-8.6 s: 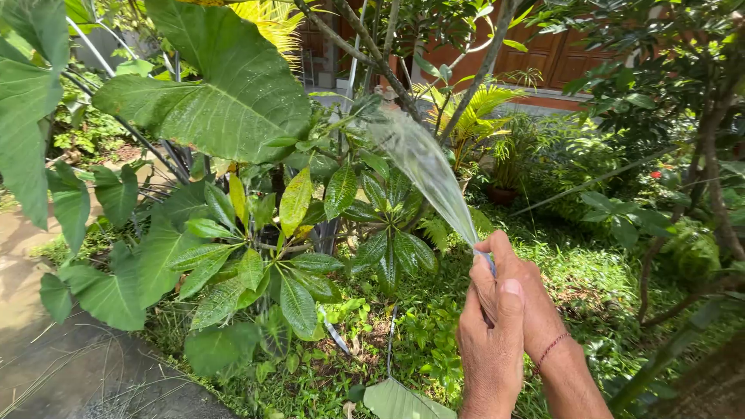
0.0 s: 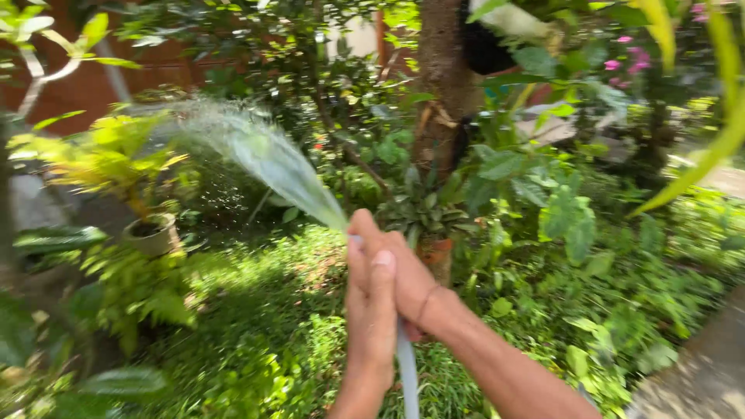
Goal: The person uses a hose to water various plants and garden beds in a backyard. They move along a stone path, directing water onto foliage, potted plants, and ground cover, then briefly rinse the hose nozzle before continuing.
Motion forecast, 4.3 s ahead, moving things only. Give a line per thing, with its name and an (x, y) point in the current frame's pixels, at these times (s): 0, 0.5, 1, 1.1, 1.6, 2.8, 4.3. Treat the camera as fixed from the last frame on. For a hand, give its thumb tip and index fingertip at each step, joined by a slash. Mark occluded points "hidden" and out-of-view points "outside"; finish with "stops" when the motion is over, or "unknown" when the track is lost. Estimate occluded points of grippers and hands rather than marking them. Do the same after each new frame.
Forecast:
pale translucent garden hose: (406, 355) (425, 360) (418, 356) (416, 356) (405, 359) (392, 366) (425, 351)
left hand: (383, 255)/(367, 236) (413, 251)/(407, 242) (407, 243)/(403, 228) (405, 242)/(401, 228) (395, 244)/(385, 223) (373, 251)/(362, 232) (421, 230)/(422, 228)

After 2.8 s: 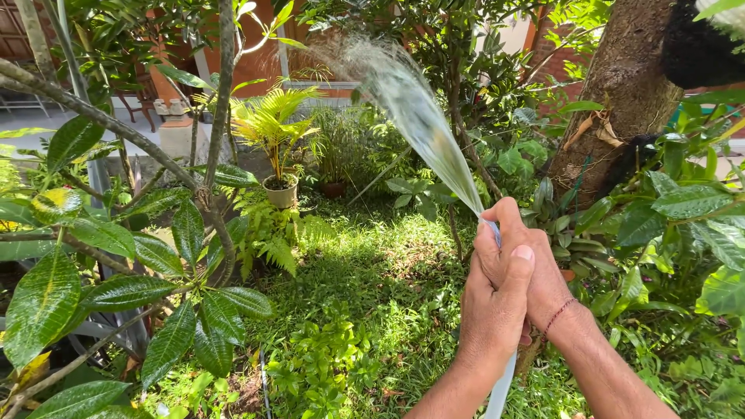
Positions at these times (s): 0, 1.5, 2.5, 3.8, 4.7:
pale translucent garden hose: (506, 375) (546, 375) (560, 385) (565, 399) (565, 398)
left hand: (521, 254)/(503, 233) (582, 247)/(572, 246) (598, 257)/(597, 261) (610, 266)/(607, 270) (607, 267)/(587, 245)
right hand: (480, 235)/(488, 230) (542, 228)/(550, 226) (557, 238)/(566, 236) (571, 247)/(578, 246) (567, 250)/(575, 248)

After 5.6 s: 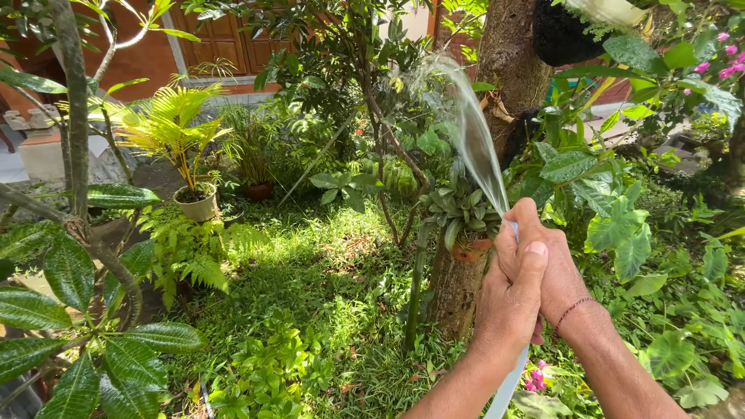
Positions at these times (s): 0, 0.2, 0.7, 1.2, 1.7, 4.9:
pale translucent garden hose: (516, 372) (517, 373) (489, 373) (455, 372) (432, 379) (388, 358)
left hand: (538, 248)/(528, 238) (537, 246)/(533, 238) (503, 248)/(483, 230) (451, 250)/(452, 252) (420, 258)/(398, 234) (359, 260)/(349, 248)
right hand: (504, 236)/(510, 231) (503, 235)/(509, 232) (469, 234)/(477, 229) (421, 240)/(427, 234) (390, 248)/(397, 240) (332, 264)/(334, 254)

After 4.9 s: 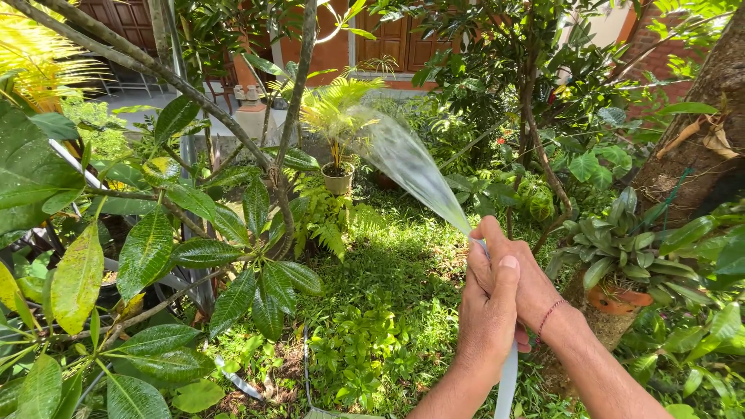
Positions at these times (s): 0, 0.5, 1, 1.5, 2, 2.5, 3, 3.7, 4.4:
pale translucent garden hose: (510, 367) (518, 376) (516, 375) (511, 376) (512, 378) (512, 378) (512, 379) (513, 383) (514, 386)
left hand: (509, 261)/(494, 248) (520, 265)/(503, 253) (518, 262)/(506, 255) (511, 265)/(498, 253) (511, 268)/(503, 260) (510, 269)/(505, 262) (512, 271)/(501, 256) (509, 273)/(503, 271) (528, 279)/(510, 257)
right hand: (474, 258)/(476, 250) (482, 259)/(485, 252) (481, 256)/(486, 252) (474, 259)/(482, 257) (473, 261)/(482, 261) (474, 260)/(482, 263) (474, 261)/(483, 266) (475, 267)/(482, 269) (488, 264)/(496, 265)

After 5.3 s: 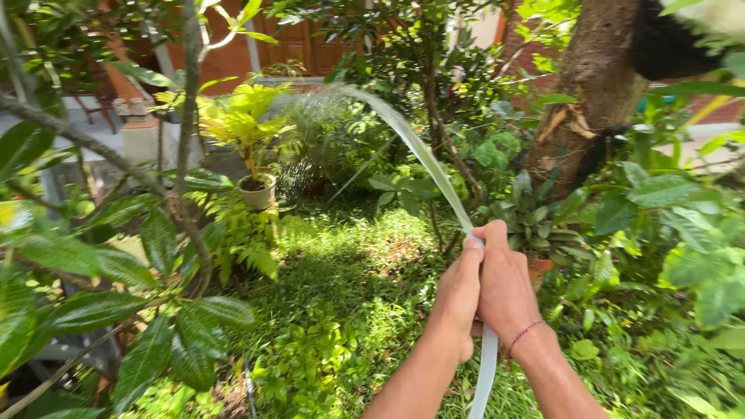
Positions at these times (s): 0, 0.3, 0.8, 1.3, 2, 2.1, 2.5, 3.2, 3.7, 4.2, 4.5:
pale translucent garden hose: (489, 349) (513, 354) (538, 360) (523, 341) (503, 362) (504, 365) (530, 367) (619, 358) (700, 379) outside outside
left hand: (487, 252)/(490, 256) (522, 248)/(524, 258) (553, 227)/(555, 245) (534, 211)/(553, 237) (547, 210)/(552, 231) (548, 208)/(552, 228) (583, 201)/(576, 219) (672, 195)/(640, 206) outside/(739, 227) outside outside
right hand: (469, 248)/(475, 245) (508, 245)/(509, 241) (539, 256)/(559, 232) (542, 253)/(537, 239) (518, 260)/(539, 258) (519, 259)/(535, 257) (554, 256)/(559, 254) (631, 229)/(626, 210) outside outside outside

